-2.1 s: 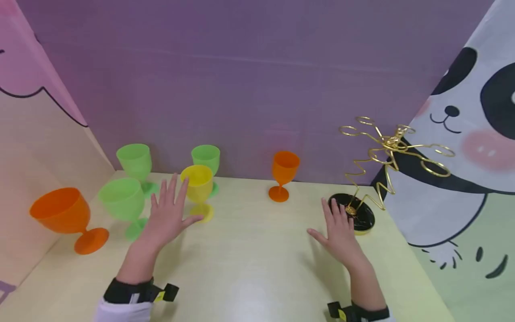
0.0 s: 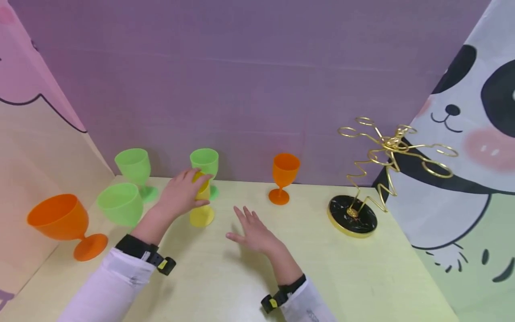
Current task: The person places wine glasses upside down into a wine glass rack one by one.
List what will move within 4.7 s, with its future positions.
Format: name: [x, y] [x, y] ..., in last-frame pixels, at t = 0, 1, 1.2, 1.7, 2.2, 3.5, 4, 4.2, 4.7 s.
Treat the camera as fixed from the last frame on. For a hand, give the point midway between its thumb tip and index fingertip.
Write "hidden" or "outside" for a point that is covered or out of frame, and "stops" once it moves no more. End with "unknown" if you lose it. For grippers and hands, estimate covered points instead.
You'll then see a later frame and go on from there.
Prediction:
yellow plastic wine glass: [201, 194] [223, 183] [227, 186] [239, 196] [242, 204] [245, 209] stops
left hand: [211, 189] [206, 174] [207, 178] [223, 192] [231, 202] [237, 207] [238, 206] stops
right hand: [232, 220] [257, 197] [256, 196] [257, 192] [254, 198] [246, 208] stops

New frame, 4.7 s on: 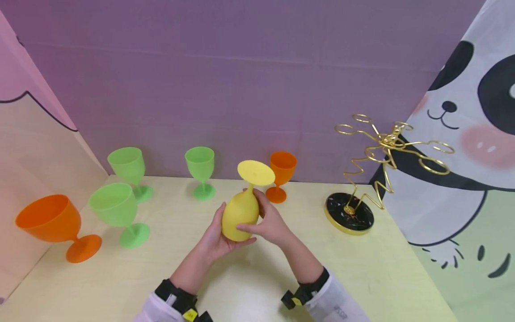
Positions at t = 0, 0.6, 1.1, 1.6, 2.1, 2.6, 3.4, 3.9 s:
yellow plastic wine glass: [244, 206] [249, 199] [268, 186] [294, 173] [312, 166] [328, 161] [346, 162] [355, 165]
left hand: [236, 203] [229, 199] [189, 181] [147, 175] [138, 179] [141, 188] [138, 196] [137, 196]
right hand: [243, 205] [249, 199] [270, 185] [294, 171] [313, 164] [329, 160] [348, 159] [355, 162]

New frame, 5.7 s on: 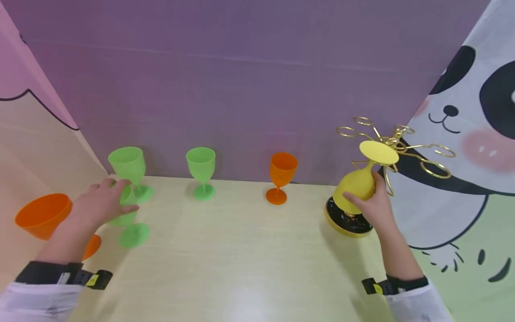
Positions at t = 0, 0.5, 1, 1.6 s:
right hand: [361, 180] [360, 184] [362, 184] [395, 179]

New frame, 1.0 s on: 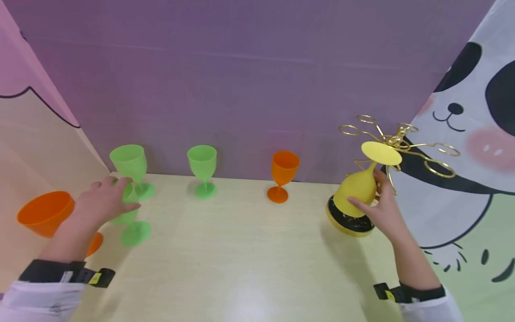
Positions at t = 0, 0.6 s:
right hand: [364, 183] [399, 178]

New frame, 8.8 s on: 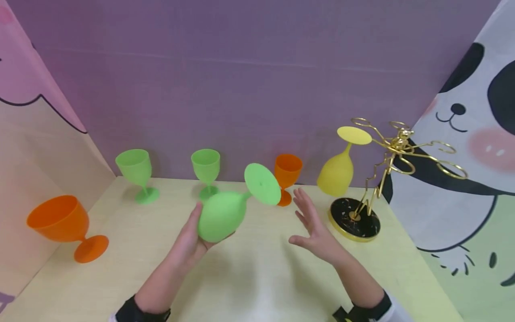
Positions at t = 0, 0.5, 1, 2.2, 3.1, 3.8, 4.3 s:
green plastic wine glass: [233, 208] [253, 230] [265, 243] [267, 240] [265, 240] [265, 240] [269, 232]
left hand: [208, 198] [240, 220] [253, 231] [255, 232] [256, 232] [255, 233] [238, 223]
right hand: [294, 213] [280, 224] [271, 238] [265, 242] [264, 241] [263, 242] [267, 235]

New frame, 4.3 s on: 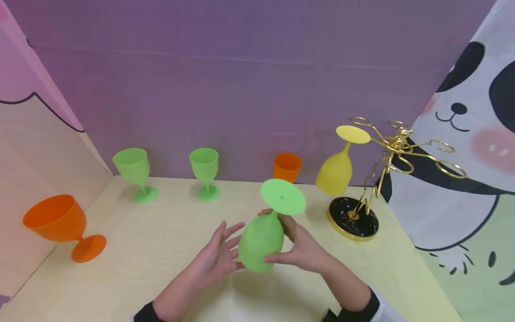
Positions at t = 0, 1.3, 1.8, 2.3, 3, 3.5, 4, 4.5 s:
green plastic wine glass: [267, 232] [316, 192] [340, 182] [353, 178] [365, 179] [370, 183] [373, 188] [371, 192]
left hand: [236, 222] [77, 166] [76, 180] [84, 196] [83, 205] [81, 208] stops
right hand: [265, 234] [317, 191] [341, 179] [355, 173] [370, 172] [372, 180] [375, 186] [373, 190]

